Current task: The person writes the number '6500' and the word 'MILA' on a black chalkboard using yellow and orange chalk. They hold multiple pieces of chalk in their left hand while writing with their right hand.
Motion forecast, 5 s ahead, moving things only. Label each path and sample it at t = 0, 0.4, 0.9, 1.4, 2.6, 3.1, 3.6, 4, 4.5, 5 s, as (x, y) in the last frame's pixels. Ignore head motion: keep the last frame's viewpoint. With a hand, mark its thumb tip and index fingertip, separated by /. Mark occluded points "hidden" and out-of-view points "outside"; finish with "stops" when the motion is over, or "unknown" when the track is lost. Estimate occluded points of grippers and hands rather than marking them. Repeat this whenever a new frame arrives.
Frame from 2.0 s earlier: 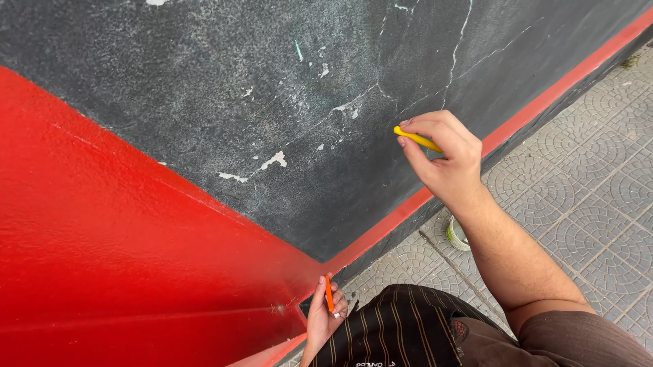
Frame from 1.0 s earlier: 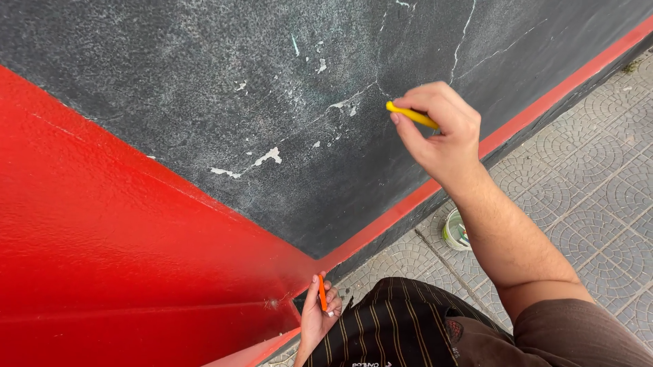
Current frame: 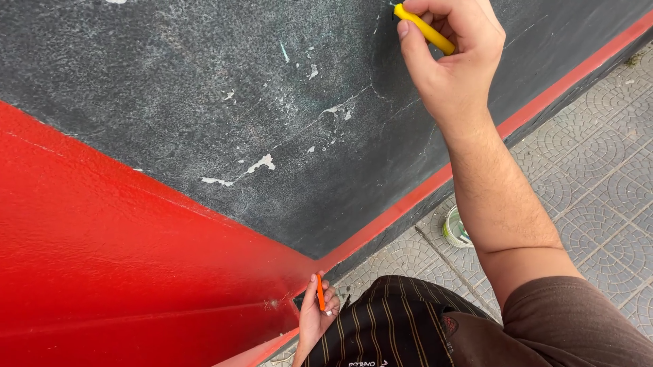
yellow chalk stick: (425, 30) (418, 39) (412, 28) (389, 29) (371, 25) (357, 21) (327, 108) (373, 90) (346, 62) (399, 40)
right hand: (409, 21)/(410, 15) (402, 26)/(407, 22) (396, 17)/(398, 17) (373, 13)/(373, 16) (350, 4)/(356, 12) outside/(374, 43) (313, 93)/(310, 94) (360, 75)/(357, 76) (331, 41)/(324, 41) (374, 30)/(381, 23)

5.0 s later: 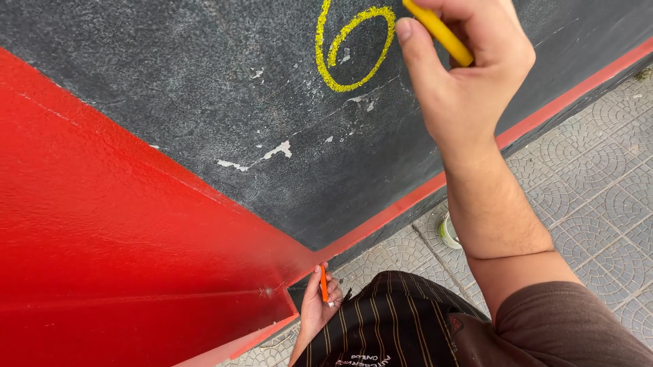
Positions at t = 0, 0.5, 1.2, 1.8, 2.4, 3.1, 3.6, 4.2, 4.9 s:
yellow chalk stick: (438, 30) (427, 8) (361, 40) (408, 70) (371, 58) (421, 48) (395, 90) (425, 15) (352, 81)
right hand: (412, 17)/(421, 9) outside/(440, 37) (342, 17)/(337, 18) (392, 53)/(387, 51) (358, 41)/(355, 44) (406, 27)/(405, 30) (381, 74)/(375, 75) outside/(425, 35) (332, 62)/(330, 70)

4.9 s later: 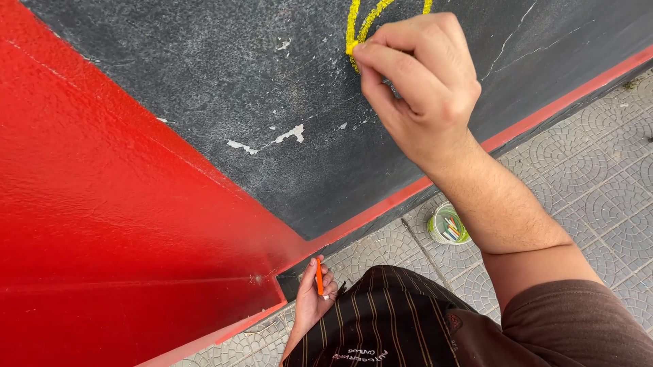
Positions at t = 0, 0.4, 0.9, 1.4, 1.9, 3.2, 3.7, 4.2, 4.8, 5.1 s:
yellow chalk stick: (382, 67) (443, 65) (396, 47) (389, 21) hidden (401, 79) (447, 152) (462, 102) (440, 32) (399, 46)
right hand: (361, 44)/(359, 53) (427, 49)/(424, 50) (381, 29)/(381, 37) outside/(373, 9) outside/(466, 24) (383, 61)/(384, 66) (429, 148)/(432, 149) (441, 86)/(450, 90) (429, 7)/(425, 15) (386, 23)/(384, 24)

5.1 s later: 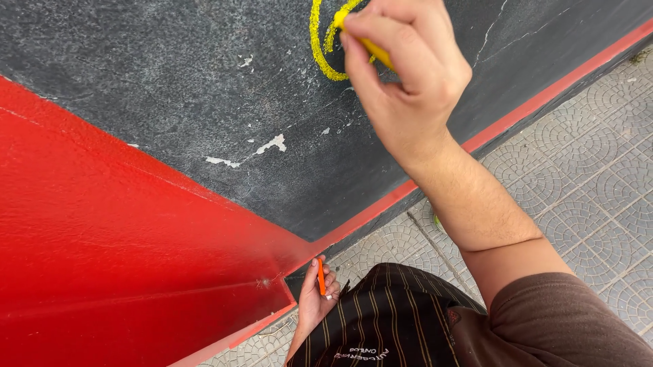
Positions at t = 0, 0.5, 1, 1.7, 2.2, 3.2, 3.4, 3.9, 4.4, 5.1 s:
yellow chalk stick: (369, 44) (444, 123) (496, 46) outside outside outside outside outside outside outside
orange chalk bunch: (321, 277) (325, 271) (352, 262) (332, 261) (327, 256) stops
left hand: (315, 261)/(324, 258) (319, 256)/(327, 252) (344, 247)/(351, 243) (324, 245)/(331, 241) (320, 241)/(329, 238) stops
right hand: (354, 21)/(350, 22) (425, 116)/(429, 114) (465, 36)/(479, 33) outside outside outside outside outside outside outside

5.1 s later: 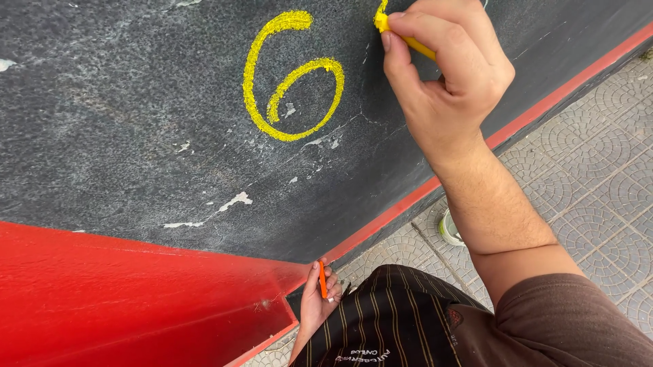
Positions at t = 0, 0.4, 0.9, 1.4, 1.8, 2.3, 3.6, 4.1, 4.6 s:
yellow chalk stick: (413, 42) (449, 47) (400, 110) (420, 91) (431, 52) (438, 28) hidden hidden (463, 20)
right hand: (395, 20)/(394, 25) (431, 23)/(432, 26) (384, 91)/(382, 92) (400, 75)/(405, 77) (411, 34)/(414, 39) (422, 8)/(419, 19) unknown

